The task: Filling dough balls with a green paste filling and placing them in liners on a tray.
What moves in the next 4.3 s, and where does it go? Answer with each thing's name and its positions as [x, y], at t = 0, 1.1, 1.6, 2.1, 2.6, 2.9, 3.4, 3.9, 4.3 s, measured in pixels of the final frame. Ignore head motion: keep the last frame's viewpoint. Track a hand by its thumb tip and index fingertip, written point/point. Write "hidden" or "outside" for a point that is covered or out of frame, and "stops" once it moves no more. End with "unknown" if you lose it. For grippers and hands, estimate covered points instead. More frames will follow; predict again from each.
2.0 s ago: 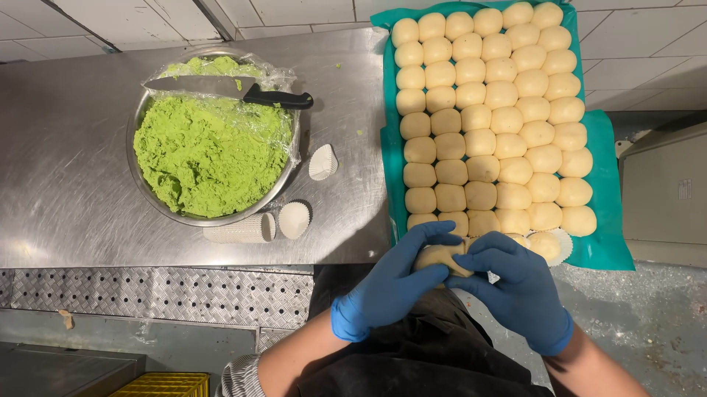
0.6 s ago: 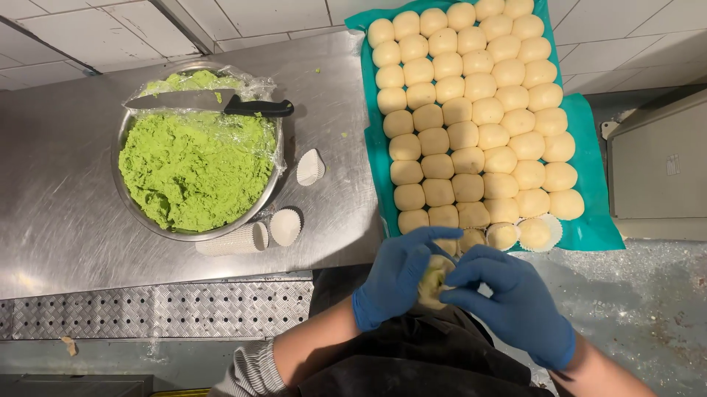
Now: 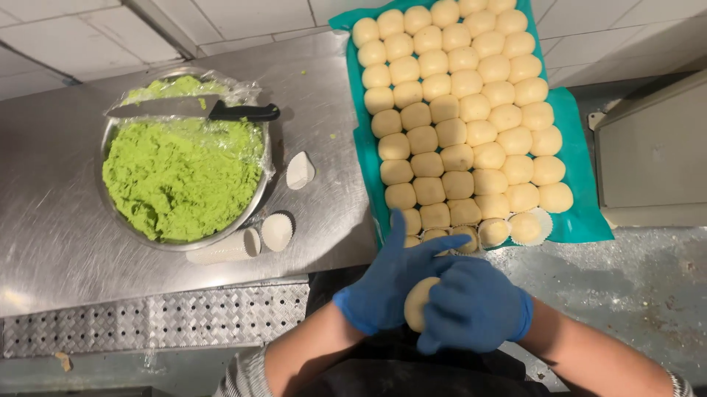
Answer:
filled dough ball: [423, 304] [436, 295] [384, 249] [394, 260] [392, 286] [396, 277] [377, 294] [373, 293] [388, 291]
left hand: [402, 214]/[479, 252] [428, 261]/[453, 247] [384, 224]/[398, 227] [368, 219]/[413, 220] [320, 232]/[410, 191] [302, 228]/[401, 185] [290, 230]/[391, 178] [337, 213]/[402, 177] [308, 231]/[390, 193]
right hand: [428, 329]/[432, 309] [431, 276]/[438, 267] [590, 214]/[550, 207] [456, 269]/[457, 238] [379, 296]/[384, 253] [390, 283]/[382, 248] [375, 318]/[370, 283] [373, 310]/[363, 292] [380, 313]/[381, 275]

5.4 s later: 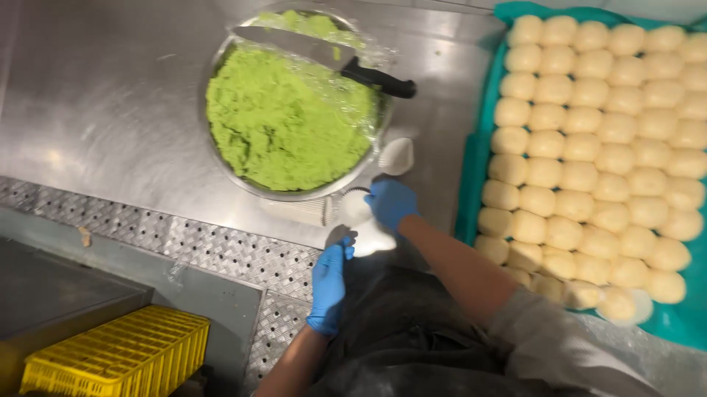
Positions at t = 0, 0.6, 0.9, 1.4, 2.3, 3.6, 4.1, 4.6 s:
filled dough ball: hidden hidden hidden [450, 192] [450, 192] hidden hidden [437, 231]
stack of white paper liners: [355, 206] [379, 217] [402, 212] [416, 208] [425, 211] [387, 220] [352, 214] [352, 214]
single white paper liner: hidden hidden hidden hidden hidden [414, 197] [384, 207] [376, 219]
left hand: [338, 246]/[348, 239] [369, 212]/[378, 196] [393, 211]/[410, 187] [406, 210]/[428, 189] [417, 212]/[439, 191] [384, 206]/[392, 207] [385, 210]/[391, 190] [369, 206]/[378, 197]
right hand: [369, 195]/[377, 193] [413, 202]/[420, 204] [418, 211]/[430, 175] [428, 224]/[435, 195] [436, 228]/[448, 207] [433, 196]/[438, 196] [410, 208]/[412, 199] [434, 239]/[436, 216]

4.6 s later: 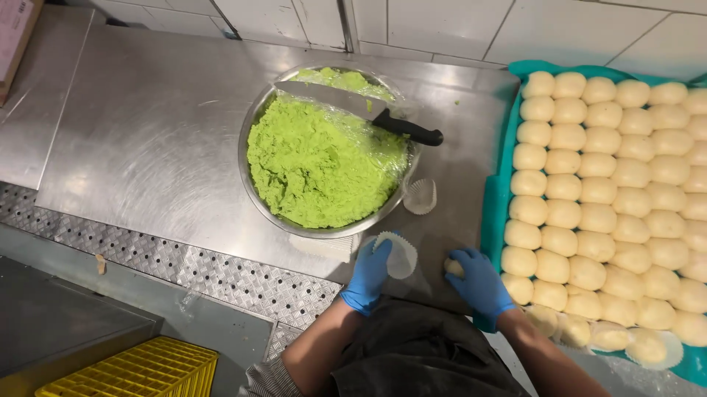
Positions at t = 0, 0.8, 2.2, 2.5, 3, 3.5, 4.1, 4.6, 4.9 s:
filled dough ball: [454, 267] [512, 290] outside [686, 363] outside stops
single white paper liner: [397, 255] [495, 292] outside [690, 366] outside stops
pale dough piece: [516, 289] [516, 289] [516, 289] [516, 289] [516, 289] [525, 285] [497, 251] [416, 251] [439, 259]
dough ball in paper liner: [510, 317] [510, 317] [510, 317] [510, 317] [510, 317] [510, 317] [514, 289] [508, 296] [503, 305]
left hand: [388, 242]/[396, 233] [482, 281]/[503, 270] [561, 322]/[564, 284] [505, 293]/[509, 279] [499, 288]/[485, 261] [526, 298]/[511, 275] [488, 261]/[480, 247] [413, 254]/[404, 244] [431, 265]/[427, 251]
right hand: [451, 274]/[453, 252] [514, 303]/[514, 270] outside [689, 368]/[697, 357] outside [645, 348]/[653, 335] [529, 304]/[522, 280] [512, 298]/[506, 284] [504, 306]/[498, 291]

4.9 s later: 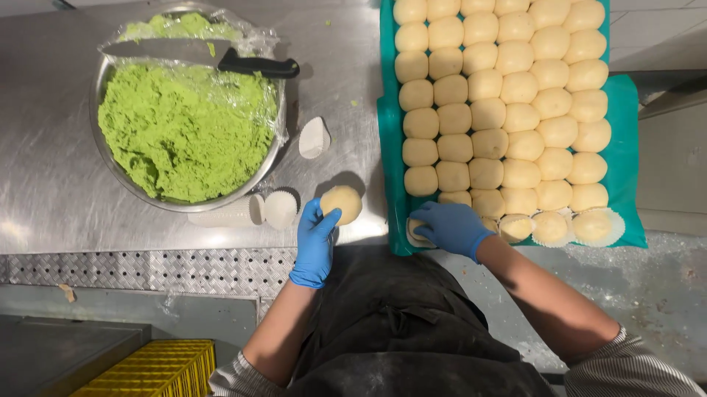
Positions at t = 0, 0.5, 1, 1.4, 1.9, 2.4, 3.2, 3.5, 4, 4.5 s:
pale dough piece: [340, 205] [416, 228] [441, 241] [445, 250] [449, 248] [452, 263] [451, 259] [452, 262] [444, 273] [387, 291]
left hand: [338, 212]/[333, 200] [383, 230]/[390, 197] [426, 243]/[424, 210] [420, 243]/[421, 210] [430, 252]/[423, 221] [425, 255]/[425, 234] [429, 259]/[420, 238] [433, 267]/[420, 252] [422, 273]/[415, 251] [384, 276]/[383, 261]
right hand: [417, 233]/[413, 220] [431, 218]/[427, 201] [443, 233]/[442, 209] [448, 239]/[449, 212] [453, 232]/[452, 212] [456, 251]/[450, 227] [456, 250]/[455, 232] [455, 252]/[452, 241] [442, 274]/[440, 245] [401, 282]/[400, 252]

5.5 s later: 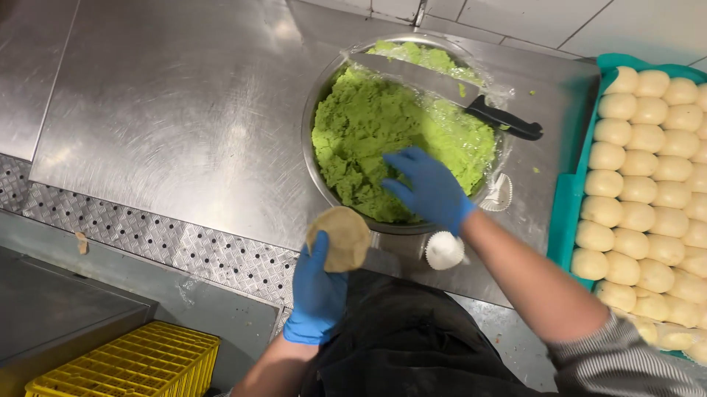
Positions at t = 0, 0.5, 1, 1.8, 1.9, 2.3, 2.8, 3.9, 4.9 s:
pale dough piece: [339, 238] [334, 225] [370, 204] [291, 224] [288, 225] [290, 221] [298, 220] [375, 197] [486, 262]
lump of green paste: hidden [398, 173] [373, 209] [292, 227] [289, 228] [290, 224] [299, 223] [374, 200] [487, 263]
left hand: [318, 235]/[334, 218] [303, 215]/[333, 202] [350, 192]/[383, 181] [263, 221]/[283, 207] [259, 221]/[281, 207] [257, 215]/[282, 201] [265, 212]/[294, 198] [378, 214]/[371, 182] [488, 260]/[505, 247]
right hand: [387, 189]/[386, 162] [389, 190]/[393, 165] [378, 222]/[379, 196] [335, 172]/[343, 160] [338, 169]/[343, 159] [357, 205]/[357, 198] [368, 193]/[359, 175] [427, 227]/[433, 194] [519, 292]/[514, 273]

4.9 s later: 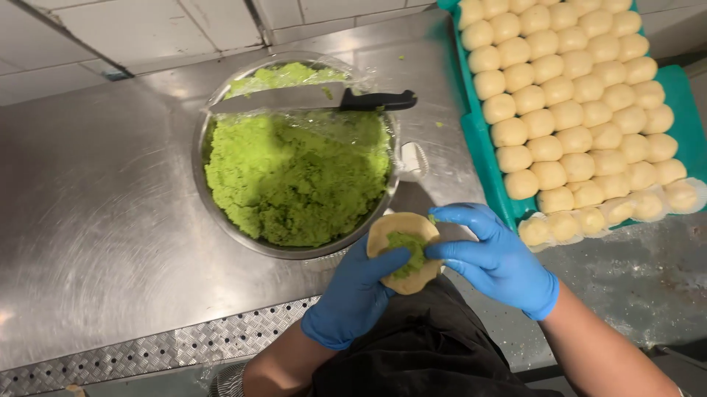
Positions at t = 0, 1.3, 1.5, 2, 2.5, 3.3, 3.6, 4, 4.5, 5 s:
pale dough piece: [404, 253] [605, 245] [606, 247] [615, 261] [617, 252] [623, 250] [620, 249] [607, 239] [632, 241] [645, 252]
lump of green paste: [405, 253] [603, 251] [601, 240] [617, 261] [618, 256] [622, 243] [620, 248] [606, 233] [634, 234] hidden
left hand: [400, 253]/[415, 229] [669, 268]/[637, 221] [644, 253]/[632, 229] [643, 239]/[631, 227] [645, 245]/[641, 231] [646, 244]/[645, 218] [643, 233]/[642, 211] [629, 235]/[635, 212] [660, 237]/[647, 207] [661, 246]/[661, 232]
right hand: [446, 263]/[432, 250] [607, 236]/[608, 239] [625, 247]/[626, 239] [633, 252]/[623, 243] [637, 259]/[641, 247] [640, 260]/[640, 238] [625, 250]/[620, 241] [626, 251]/[624, 238] [639, 240]/[640, 234] [644, 267]/[643, 234]

